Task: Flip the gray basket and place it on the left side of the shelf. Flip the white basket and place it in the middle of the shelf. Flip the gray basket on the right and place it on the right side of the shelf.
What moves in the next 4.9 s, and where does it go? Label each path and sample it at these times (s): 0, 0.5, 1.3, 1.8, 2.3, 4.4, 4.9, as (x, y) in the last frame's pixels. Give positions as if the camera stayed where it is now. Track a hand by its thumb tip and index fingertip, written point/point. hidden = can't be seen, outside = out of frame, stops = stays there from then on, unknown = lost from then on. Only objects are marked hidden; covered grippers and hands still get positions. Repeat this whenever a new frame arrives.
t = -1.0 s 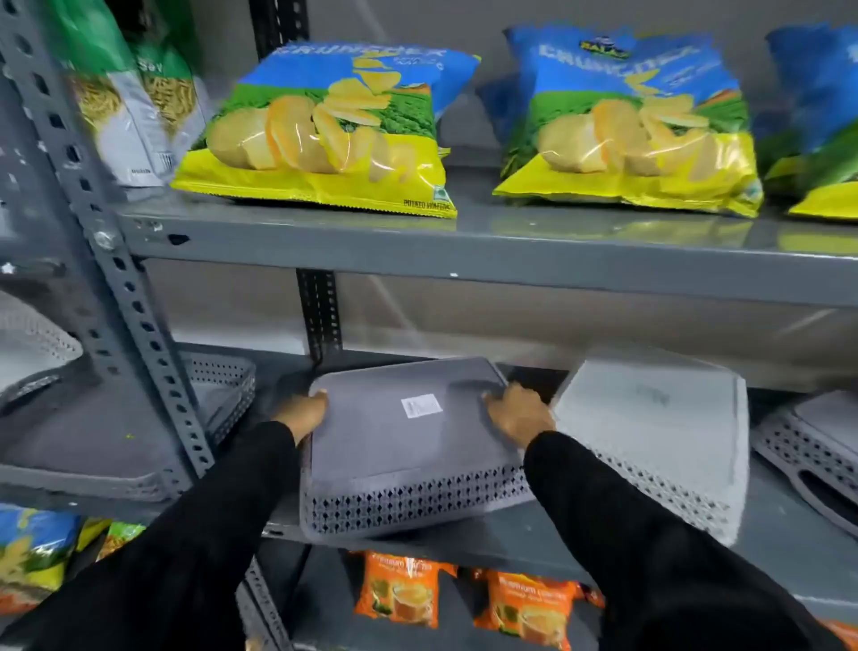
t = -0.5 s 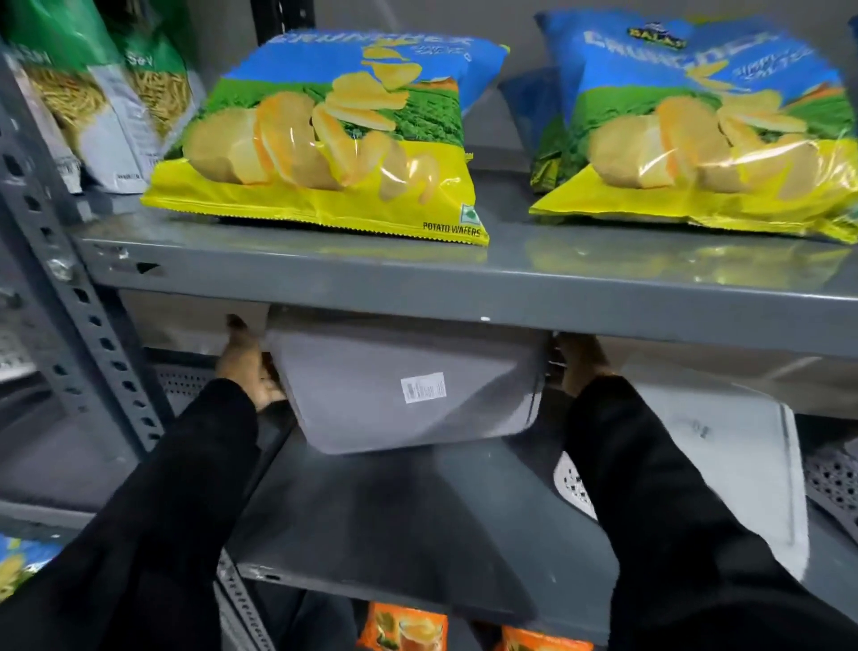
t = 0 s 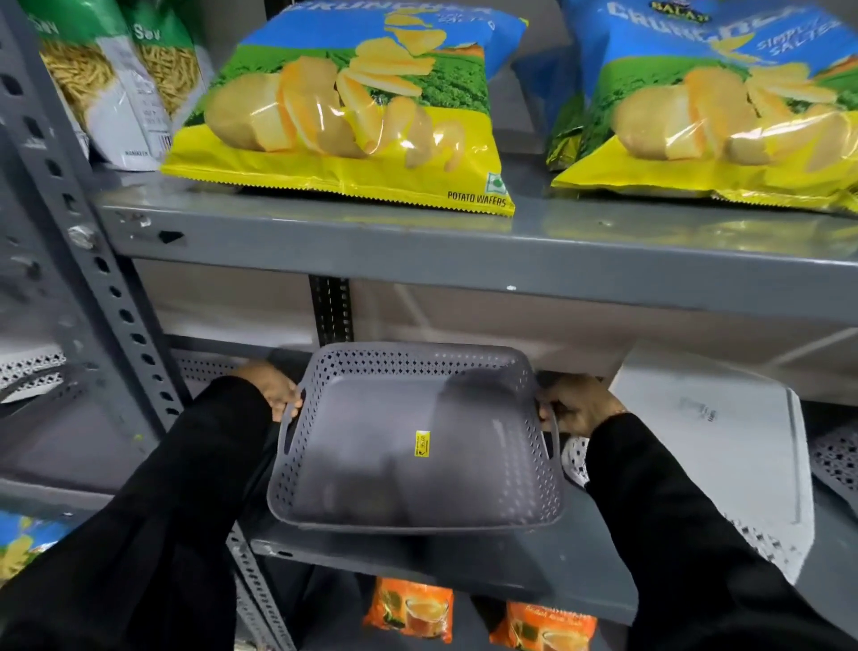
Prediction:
gray plastic basket: (418, 438) (405, 466) (374, 438) stops
white plastic basket: (711, 450) (711, 450) (699, 471) (666, 461) (701, 387) (749, 484) (749, 484)
gray plastic basket: (838, 463) (838, 463) (838, 463) (838, 463) (838, 463) outside outside
left hand: (292, 399)/(298, 402) (282, 408)/(281, 406) (675, 406)/(656, 444) unknown
right hand: (544, 406)/(527, 396) (547, 451)/(545, 446) (709, 379)/(704, 395) (719, 367)/(728, 367) (807, 347)/(790, 348) outside outside

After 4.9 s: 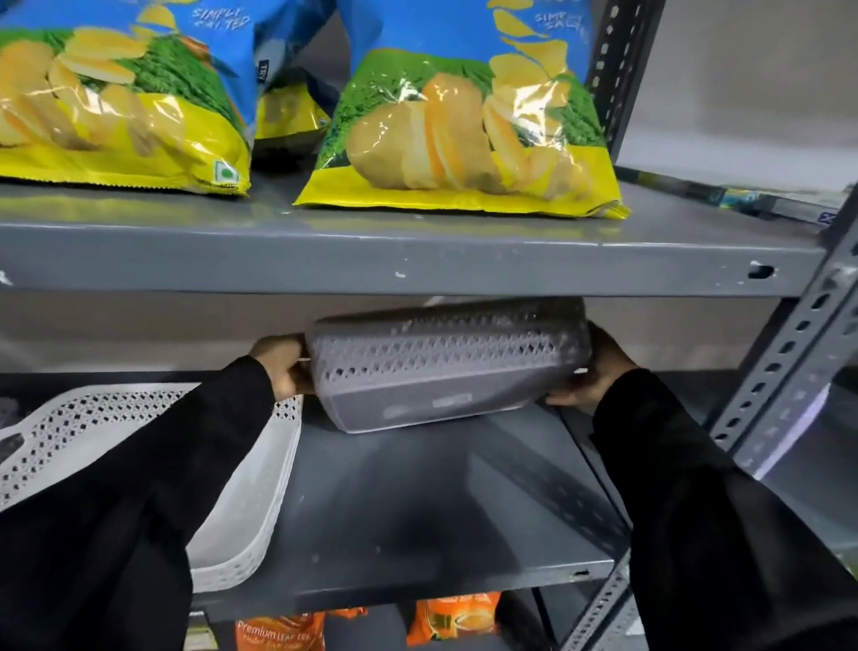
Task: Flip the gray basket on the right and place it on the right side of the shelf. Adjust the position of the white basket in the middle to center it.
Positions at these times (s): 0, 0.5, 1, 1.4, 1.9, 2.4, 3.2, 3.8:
white plastic basket: (134, 450) (134, 450) (134, 450) (113, 490) (94, 493) (114, 475) (113, 478) (100, 488)
gray plastic basket: (449, 365) (453, 449) (446, 461) (481, 456) stops
left hand: (317, 341)/(326, 343) (323, 420)/(323, 411) (330, 410)/(301, 417) (52, 422)/(53, 407) outside outside/(15, 435) outside/(12, 433) outside
right hand: (567, 314)/(545, 348) (576, 421)/(572, 425) (542, 429)/(559, 418) (280, 430)/(325, 428) (298, 451)/(311, 449) (303, 445)/(311, 446) (300, 441)/(316, 443) (296, 449)/(312, 452)

